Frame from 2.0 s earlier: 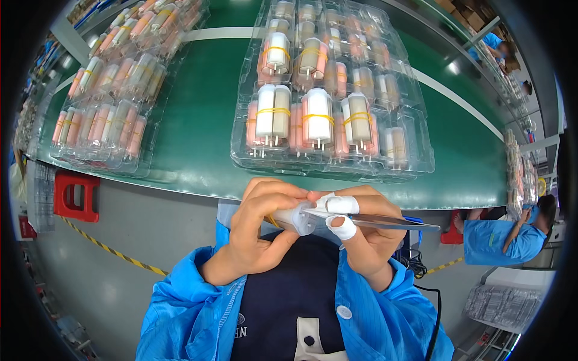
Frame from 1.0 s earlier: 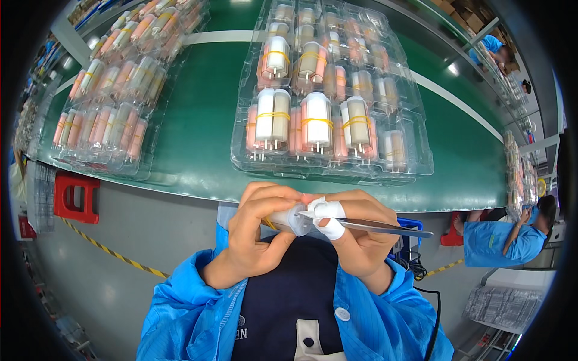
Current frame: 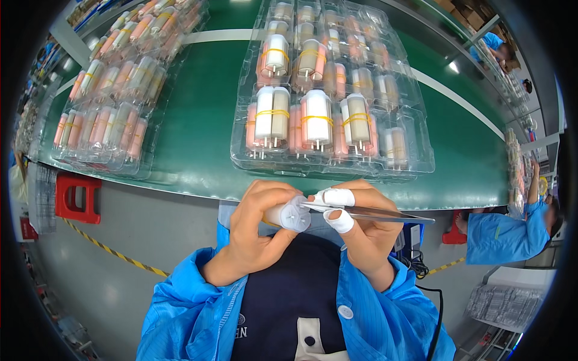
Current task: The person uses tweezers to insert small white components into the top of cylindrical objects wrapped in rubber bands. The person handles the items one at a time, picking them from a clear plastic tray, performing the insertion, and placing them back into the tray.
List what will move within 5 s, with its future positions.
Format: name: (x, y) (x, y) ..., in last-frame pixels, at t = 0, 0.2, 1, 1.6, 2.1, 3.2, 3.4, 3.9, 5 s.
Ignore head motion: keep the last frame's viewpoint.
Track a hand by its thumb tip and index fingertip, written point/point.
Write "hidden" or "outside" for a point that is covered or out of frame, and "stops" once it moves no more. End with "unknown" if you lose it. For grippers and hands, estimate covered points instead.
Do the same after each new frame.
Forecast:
left hand: (300, 220)/(288, 195) (299, 220)/(291, 197) (287, 219)/(293, 198) (301, 225)/(302, 188) (299, 223)/(294, 197) (296, 223)/(291, 202) (299, 226)/(290, 202) (295, 218)/(296, 205) (308, 235)/(291, 202)
right hand: (325, 217)/(331, 195) (324, 217)/(328, 197) (317, 210)/(317, 200) (341, 211)/(345, 194) (334, 209)/(339, 193) (328, 216)/(332, 201) (328, 217)/(330, 202) (324, 214)/(322, 202) (330, 216)/(331, 199)

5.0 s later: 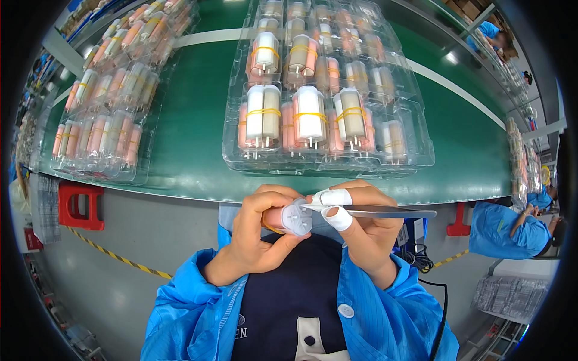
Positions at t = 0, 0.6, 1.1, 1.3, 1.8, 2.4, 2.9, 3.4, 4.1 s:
metal tweezers: (368, 211) (368, 214) (395, 191) (388, 198) (376, 207) (373, 213) (376, 214) (377, 218) (375, 225)
left hand: (307, 234)/(287, 201) (304, 231)/(285, 203) (298, 239)/(283, 191) (281, 238)/(290, 194) (258, 213)/(303, 196) (256, 203)/(309, 203) (304, 245)/(297, 192) (306, 243)/(299, 198) (303, 241)/(301, 190)
right hand: (326, 214)/(327, 197) (321, 216)/(321, 203) (367, 193)/(371, 176) (359, 200)/(362, 184) (340, 215)/(342, 197) (335, 222)/(339, 199) (342, 222)/(345, 198) (345, 226)/(347, 203) (336, 226)/(343, 206)

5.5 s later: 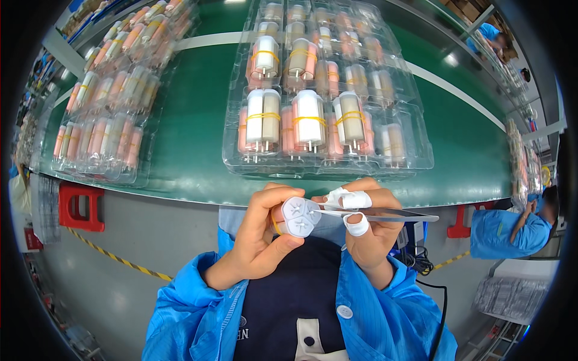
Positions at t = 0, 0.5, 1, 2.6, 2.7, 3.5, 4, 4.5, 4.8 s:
metal tweezers: (374, 214) (374, 220) (378, 220) (367, 221) (368, 221) (366, 217) (378, 219) (447, 169) (452, 170)
rubber-banded bundle of three cylinders: (295, 218) (295, 219) (297, 224) (287, 221) (287, 221) (282, 222) (284, 226) (227, 169) (344, 21)
left hand: (301, 239)/(294, 190) (303, 245)/(299, 194) (300, 250)/(300, 197) (270, 221)/(302, 192) (273, 223)/(300, 191) (305, 246)/(293, 194) (310, 244)/(294, 203) (258, 196)/(224, 137) (339, 40)/(337, 10)
right hand: (340, 221)/(345, 200) (339, 225)/(343, 206) (343, 224)/(344, 205) (333, 232)/(336, 207) (333, 231)/(336, 207) (323, 227)/(328, 204) (350, 228)/(353, 205) (461, 176)/(454, 164) (454, 168)/(448, 156)

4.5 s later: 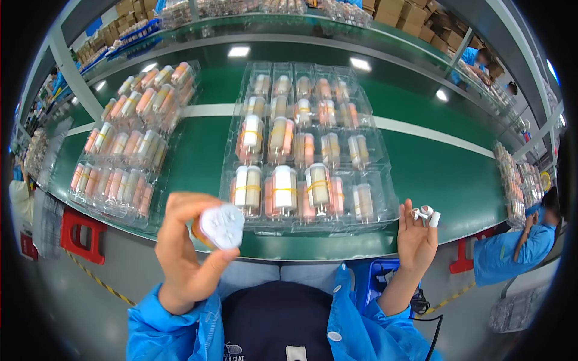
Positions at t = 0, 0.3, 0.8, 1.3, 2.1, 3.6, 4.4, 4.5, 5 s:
metal tweezers: (423, 215) (429, 214) (423, 223) (423, 219) (427, 217) (324, 269) (326, 265) stops
rubber-banded bundle of three cylinders: (217, 227) (305, 108) (321, 117) (309, 139) (304, 140) stops
rubber-banded bundle of three cylinders: (104, 137) (104, 137) (104, 137) (104, 137) (101, 133) (270, 270) stops
left hand: (240, 247)/(217, 205) (305, 122)/(304, 94) (330, 137)/(328, 112) (306, 158)/(303, 123) (107, 126)/(96, 107) (271, 284)/(281, 243) stops
right hand: (438, 218)/(429, 209) (430, 212)/(423, 202) (426, 225)/(420, 214) (426, 220)/(418, 212) (426, 220)/(423, 210) (291, 279)/(286, 263) (292, 274)/(289, 260) stops

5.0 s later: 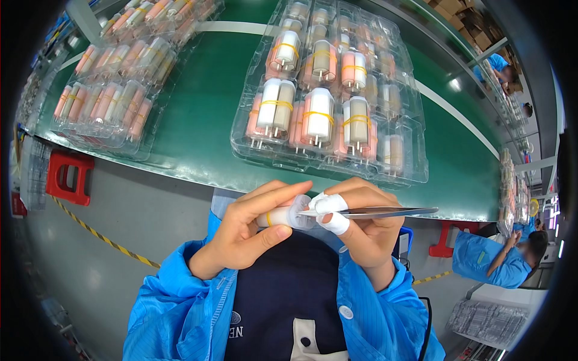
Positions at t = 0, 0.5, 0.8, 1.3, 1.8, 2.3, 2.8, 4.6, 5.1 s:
metal tweezers: (368, 212) (356, 197) (375, 211) (370, 213) (368, 211) (367, 213) (368, 212) (372, 202) (368, 210)
rubber-banded bundle of three cylinders: (284, 214) (289, 225) (286, 219) (284, 220) (283, 220) (282, 220) (281, 217) (286, 205) (287, 210)
left hand: (295, 233)/(308, 184) (294, 239)/(315, 195) (289, 237)/(309, 189) (286, 239)/(307, 191) (285, 237)/(306, 192) (287, 238)/(306, 190) (288, 237)/(304, 186) (296, 228)/(295, 179) (295, 222)/(295, 187)
right hand: (321, 219)/(322, 204) (323, 219)/(317, 208) (333, 217)/(337, 199) (326, 217)/(329, 197) (325, 217)/(331, 199) (325, 216)/(329, 200) (326, 215)/(330, 200) (334, 209)/(340, 186) (326, 212)/(333, 192)

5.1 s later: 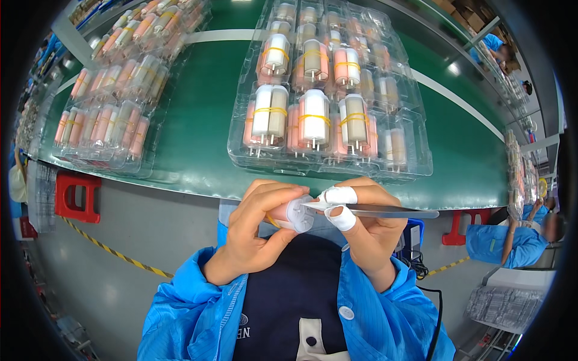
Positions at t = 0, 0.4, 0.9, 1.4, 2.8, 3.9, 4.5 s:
metal tweezers: (370, 210) (369, 212) (370, 207) (379, 201) (372, 217) (382, 206) (384, 207)
left hand: (300, 226)/(296, 192) (299, 223)/(298, 193) (297, 224)/(305, 191) (302, 227)/(300, 191) (301, 232)/(299, 193) (304, 237)/(297, 189) (302, 229)/(296, 180)
right hand: (328, 215)/(333, 195) (327, 215)/(332, 199) (326, 211)/(325, 196) (340, 207)/(344, 191) (328, 216)/(331, 200) (343, 216)/(347, 196) (341, 211)/(347, 190)

